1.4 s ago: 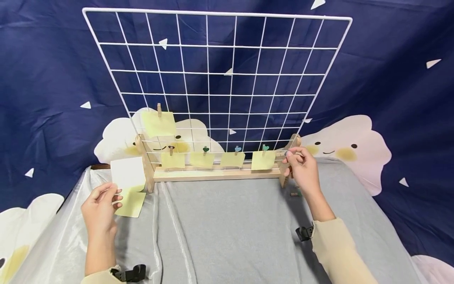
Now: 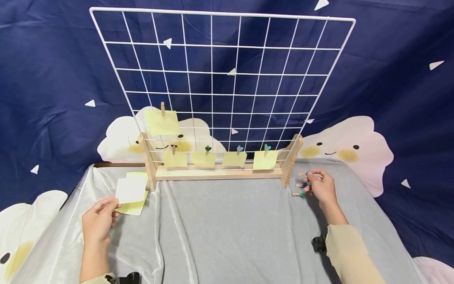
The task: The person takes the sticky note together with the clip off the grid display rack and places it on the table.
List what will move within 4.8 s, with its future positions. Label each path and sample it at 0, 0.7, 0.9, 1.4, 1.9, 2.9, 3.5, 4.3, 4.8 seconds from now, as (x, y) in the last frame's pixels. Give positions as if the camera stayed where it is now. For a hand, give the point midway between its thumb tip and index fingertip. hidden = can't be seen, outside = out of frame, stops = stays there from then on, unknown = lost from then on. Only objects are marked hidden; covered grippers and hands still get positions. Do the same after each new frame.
pale yellow sticky note: (131, 189) (139, 200) (142, 201) (145, 202) stops
left hand: (124, 200) (136, 207) (138, 207) (142, 209) (141, 210) (140, 202) (147, 189) (154, 173) (160, 166)
right hand: (314, 172) (311, 175) (310, 176) (308, 178) (309, 177) (303, 172) (285, 161) (265, 144) (245, 136)

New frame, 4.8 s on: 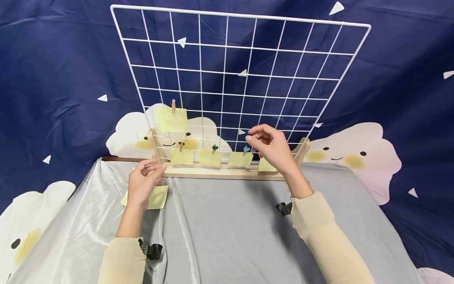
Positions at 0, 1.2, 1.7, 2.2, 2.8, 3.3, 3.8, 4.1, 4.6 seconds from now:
left hand: (167, 163) (171, 152) (174, 146) (175, 140) (175, 134) (175, 132) (175, 131) (174, 130) (170, 129)
right hand: (253, 137) (219, 126) (204, 125) (191, 114) (178, 105) (175, 102) (177, 102) stops

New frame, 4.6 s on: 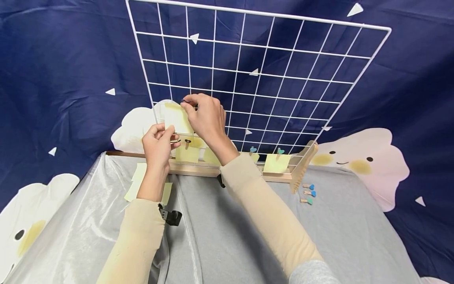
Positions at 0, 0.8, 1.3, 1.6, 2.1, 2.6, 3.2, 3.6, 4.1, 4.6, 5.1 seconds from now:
pale yellow sticky note: (177, 119) (180, 123) (180, 128) (180, 130) (182, 139) (186, 150) (183, 158) (182, 161) (185, 170) (185, 178) (186, 183)
wooden clip with dark blue heart: (184, 102) (192, 102) (218, 112) (223, 114) (235, 126) (253, 137) (276, 149) (291, 153) (311, 163) (317, 173) (318, 179)
left hand: (178, 126) (176, 131) (174, 135) (174, 137) (173, 144) (177, 153) (174, 157) (174, 157) (177, 163) (181, 168) (182, 173)
right hand: (188, 101) (200, 98) (225, 110) (232, 113) (246, 122) (263, 133) (287, 145) (302, 150) (322, 160) (328, 172) (328, 178)

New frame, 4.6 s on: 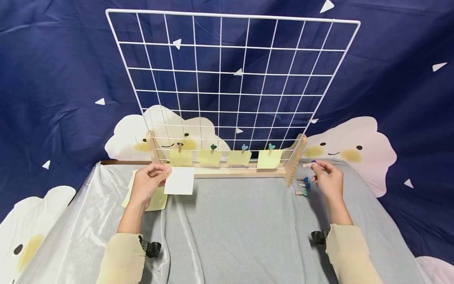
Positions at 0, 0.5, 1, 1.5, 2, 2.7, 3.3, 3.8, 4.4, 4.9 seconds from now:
pale yellow sticky note: (179, 181) (181, 185) (184, 187) (187, 189) stops
wooden clip with dark blue heart: (309, 165) (310, 171) (309, 176) (308, 180) (309, 182) (306, 182) stops
left hand: (175, 171) (177, 176) (180, 179) (183, 182) (183, 182) (180, 179) (181, 177) (178, 171) (177, 167) (178, 165)
right hand: (319, 163) (320, 170) (319, 174) (318, 178) (317, 180) (318, 177) (311, 173) (299, 169) (275, 162) (252, 153)

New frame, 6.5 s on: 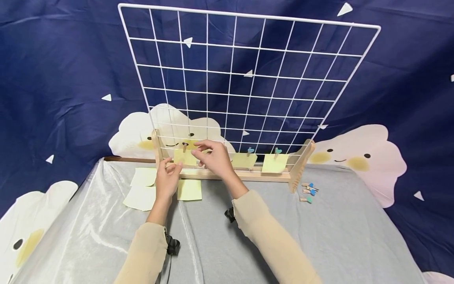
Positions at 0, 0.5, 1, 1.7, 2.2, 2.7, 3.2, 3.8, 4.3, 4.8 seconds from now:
pale yellow sticky note: (185, 157) (185, 157) (185, 157) (182, 159) (181, 160) (184, 163) (188, 164) (189, 165) (191, 167) (194, 170)
wooden clip with purple heart: (184, 148) (184, 148) (185, 146) (186, 147) (188, 147) (190, 146) (199, 148) (207, 152) (218, 154) (232, 157)
right hand: (198, 148) (192, 146) (188, 146) (191, 147) (192, 148) (196, 145) (207, 146) (216, 151) (226, 153) (241, 156)

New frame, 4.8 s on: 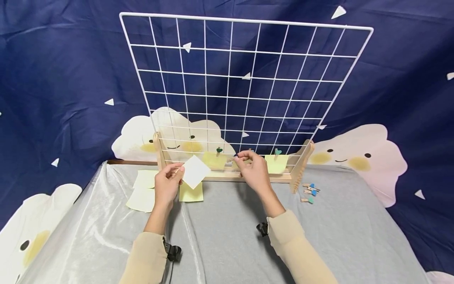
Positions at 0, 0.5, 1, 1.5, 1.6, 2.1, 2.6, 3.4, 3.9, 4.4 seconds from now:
pale yellow sticky note: (195, 172) (199, 176) (201, 180) (206, 183) (207, 184) (210, 186) (213, 188) (217, 192) stops
wooden clip with purple heart: (233, 159) (249, 161) (264, 164) (278, 165) (279, 165) (285, 167) (296, 169) (310, 175) (314, 183) (311, 191)
left hand: (189, 167) (195, 168) (198, 170) (204, 172) (205, 172) (209, 175) (212, 177) (217, 181) stops
right hand: (241, 157) (257, 161) (273, 164) (286, 165) (287, 165) (295, 167) (306, 169) (319, 176) (324, 182) (321, 191)

